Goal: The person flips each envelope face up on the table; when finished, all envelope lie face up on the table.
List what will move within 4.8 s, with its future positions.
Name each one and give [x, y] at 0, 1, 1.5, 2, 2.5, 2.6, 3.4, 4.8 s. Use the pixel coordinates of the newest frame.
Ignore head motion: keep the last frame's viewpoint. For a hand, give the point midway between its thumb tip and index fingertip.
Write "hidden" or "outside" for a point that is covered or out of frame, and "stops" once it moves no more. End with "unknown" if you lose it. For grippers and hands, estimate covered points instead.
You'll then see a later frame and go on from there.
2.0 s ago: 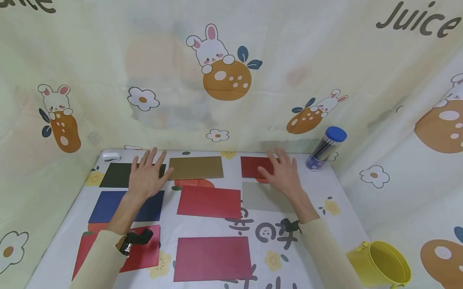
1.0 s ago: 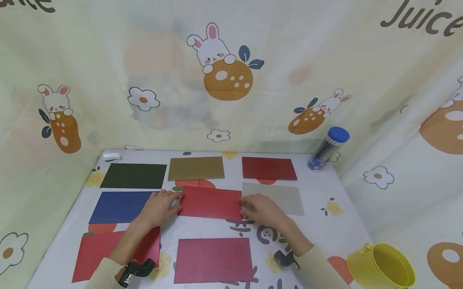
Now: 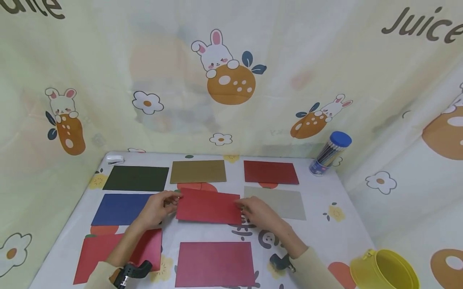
left hand: [189, 199] [185, 205] [186, 199] [187, 196] [187, 198] [187, 199] [188, 196] [186, 188]
right hand: [245, 205] [246, 202] [248, 191] [246, 193] [244, 199] [244, 199] [241, 196] [240, 190]

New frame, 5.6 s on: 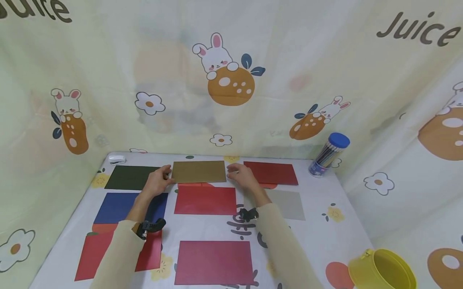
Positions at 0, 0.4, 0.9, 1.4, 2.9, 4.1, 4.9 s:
gold envelope: [199, 172] [199, 172] [200, 171] [202, 166] [205, 163] stops
left hand: [182, 172] [182, 171] [181, 167] [182, 162] [184, 158] [188, 166] [189, 170]
right hand: [235, 171] [233, 169] [236, 166] [237, 161] [242, 156] [242, 162] [242, 166]

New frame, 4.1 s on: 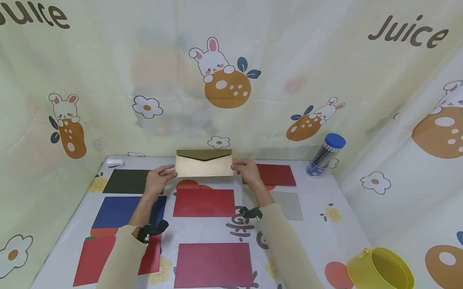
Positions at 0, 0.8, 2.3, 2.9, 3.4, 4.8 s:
left hand: [186, 169] [187, 172] [188, 177] [188, 177] [199, 177] [255, 204]
right hand: [239, 164] [240, 168] [238, 175] [238, 175] [248, 175] [304, 203]

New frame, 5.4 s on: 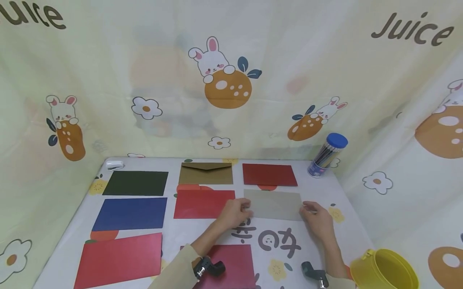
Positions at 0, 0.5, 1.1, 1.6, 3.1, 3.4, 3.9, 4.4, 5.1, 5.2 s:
pale beige envelope: [273, 204] [273, 205] [272, 207] [274, 206] [214, 182] [211, 182] [207, 183] stops
left hand: [259, 205] [253, 200] [251, 198] [250, 193] [193, 179] [190, 180] stops
right hand: [308, 204] [308, 204] [308, 205] [309, 203] [251, 176] stops

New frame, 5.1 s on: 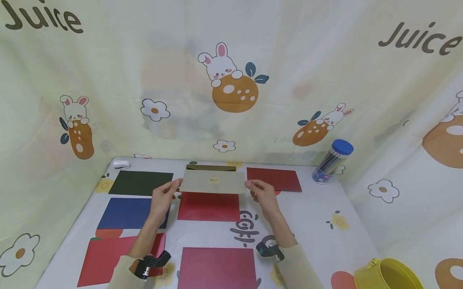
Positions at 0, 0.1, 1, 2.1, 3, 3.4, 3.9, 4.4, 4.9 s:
pale beige envelope: [213, 181] [214, 181] [213, 183] [239, 191] [278, 208] [278, 209] [278, 210] [283, 206] [283, 206]
left hand: [190, 179] [191, 181] [192, 183] [218, 192] [256, 212] [257, 213] [258, 213] [250, 210] [212, 222]
right hand: [253, 181] [253, 182] [253, 182] [276, 188] [314, 205] [315, 207] [315, 208] [309, 204] [275, 218]

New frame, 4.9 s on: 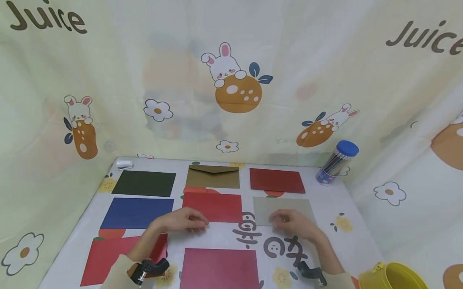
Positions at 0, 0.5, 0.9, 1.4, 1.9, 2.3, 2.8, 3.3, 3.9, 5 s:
pinkish crimson envelope: [220, 270] [220, 270] [220, 270] [220, 270] [220, 267] [222, 250] [224, 228] [225, 218] [223, 214] [220, 205]
left hand: [214, 223] [194, 236] [195, 238] [195, 238] [195, 234] [195, 222] [198, 212] [200, 205] [199, 202] [197, 201]
right hand: [278, 219] [269, 236] [268, 239] [266, 239] [267, 233] [268, 220] [268, 206] [267, 203] [265, 201] [262, 203]

